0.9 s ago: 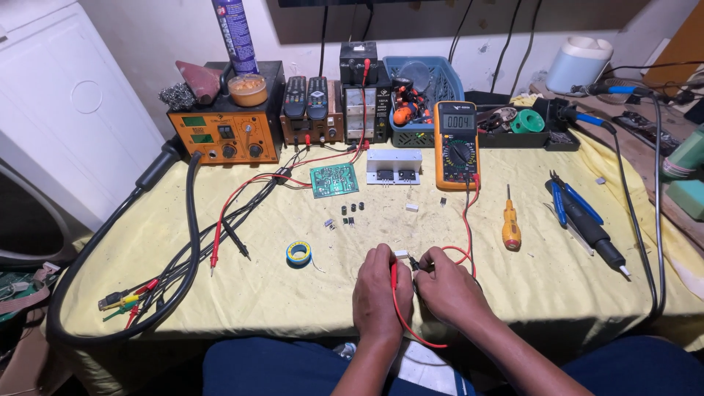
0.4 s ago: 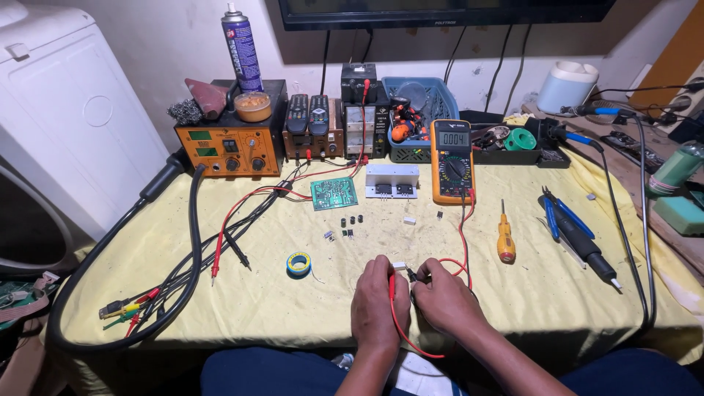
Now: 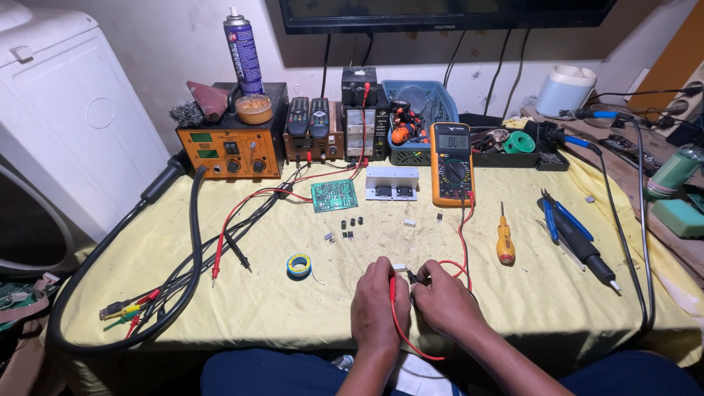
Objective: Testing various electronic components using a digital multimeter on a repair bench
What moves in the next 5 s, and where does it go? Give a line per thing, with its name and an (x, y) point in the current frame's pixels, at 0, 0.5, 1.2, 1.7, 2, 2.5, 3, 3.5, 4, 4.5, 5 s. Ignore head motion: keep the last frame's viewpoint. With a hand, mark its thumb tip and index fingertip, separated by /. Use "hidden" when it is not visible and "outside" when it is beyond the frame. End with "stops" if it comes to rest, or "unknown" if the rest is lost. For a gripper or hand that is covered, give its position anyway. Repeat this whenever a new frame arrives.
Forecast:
black multimeter probe: (412, 277) (413, 278) (422, 267) (403, 258) (419, 222) (411, 215) (406, 221) (383, 217) (397, 218) (422, 184) (414, 178)
white ceramic resistor: (399, 266) (399, 267) (399, 267) (405, 237) (408, 223) (404, 232) (402, 232) (390, 230) (379, 228) stops
white ceramic resistor: (409, 222) (409, 222) (409, 222) (409, 222) (408, 224) (406, 227) (402, 227) (391, 226) (380, 225) stops
right hand: (422, 287)/(422, 286) (422, 287)/(422, 287) (424, 275)/(422, 278) (400, 268)/(405, 272) (409, 233)/(414, 231) (406, 231)/(411, 215) (403, 233)/(405, 222) (381, 225)/(381, 219) (386, 225)/(394, 215) (416, 196)/(412, 192) (412, 188)/(414, 167)

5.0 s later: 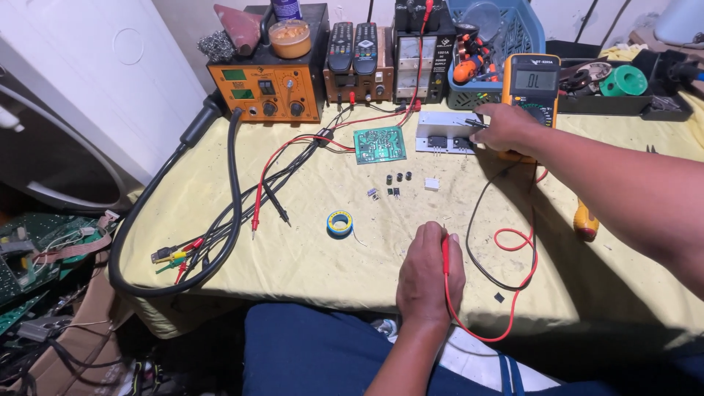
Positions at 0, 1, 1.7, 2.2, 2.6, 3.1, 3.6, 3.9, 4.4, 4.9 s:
red multimeter probe: (445, 254) (438, 250) (434, 247) (431, 246) (434, 247) (423, 237) (425, 244) (425, 245) (410, 235) (411, 235)
black multimeter probe: (476, 123) (483, 192) (499, 204) (561, 223) (533, 201) (525, 211) (541, 241) (496, 239) (476, 239) (473, 241)
aluminium heatsink with transistors: (448, 132) (440, 204) (438, 205) (440, 209) (454, 209) stops
left hand: (451, 237)/(446, 241) (449, 231)/(441, 239) (441, 229)/(438, 238) (437, 230)/(431, 237) (445, 232)/(439, 243) (438, 226)/(432, 226) (437, 234)/(435, 234) (440, 236)/(436, 235) (437, 227)/(432, 224) (433, 227)/(434, 235)
right hand: (472, 136)/(477, 110) (471, 204)/(468, 181) (494, 215)/(490, 200) (560, 244)/(562, 248) (517, 212)/(509, 219) (524, 224)/(506, 218) (530, 236)/(523, 223) (479, 239)/(471, 230) (467, 241)/(456, 224) (469, 245)/(455, 231)

